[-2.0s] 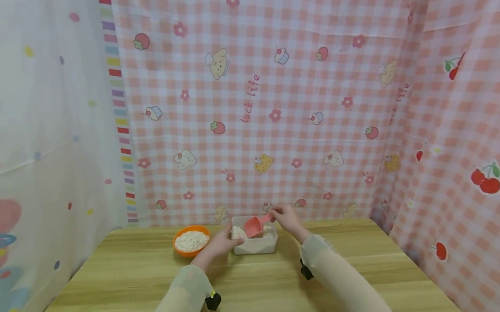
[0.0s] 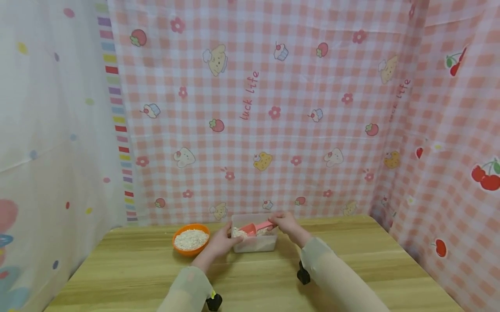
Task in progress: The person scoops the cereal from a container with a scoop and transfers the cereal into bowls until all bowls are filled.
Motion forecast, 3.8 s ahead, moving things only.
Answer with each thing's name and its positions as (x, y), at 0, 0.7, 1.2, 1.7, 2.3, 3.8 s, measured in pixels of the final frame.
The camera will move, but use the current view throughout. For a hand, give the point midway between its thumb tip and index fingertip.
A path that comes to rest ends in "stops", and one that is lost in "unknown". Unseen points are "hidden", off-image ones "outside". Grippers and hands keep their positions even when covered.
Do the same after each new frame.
pink plastic scoop: (253, 229) (259, 215) (264, 207) (257, 208) (229, 211) (197, 220)
left hand: (237, 225) (237, 224) (236, 221) (232, 219) (197, 223) (190, 234)
right hand: (267, 216) (276, 208) (281, 200) (274, 201) (248, 202) (212, 205)

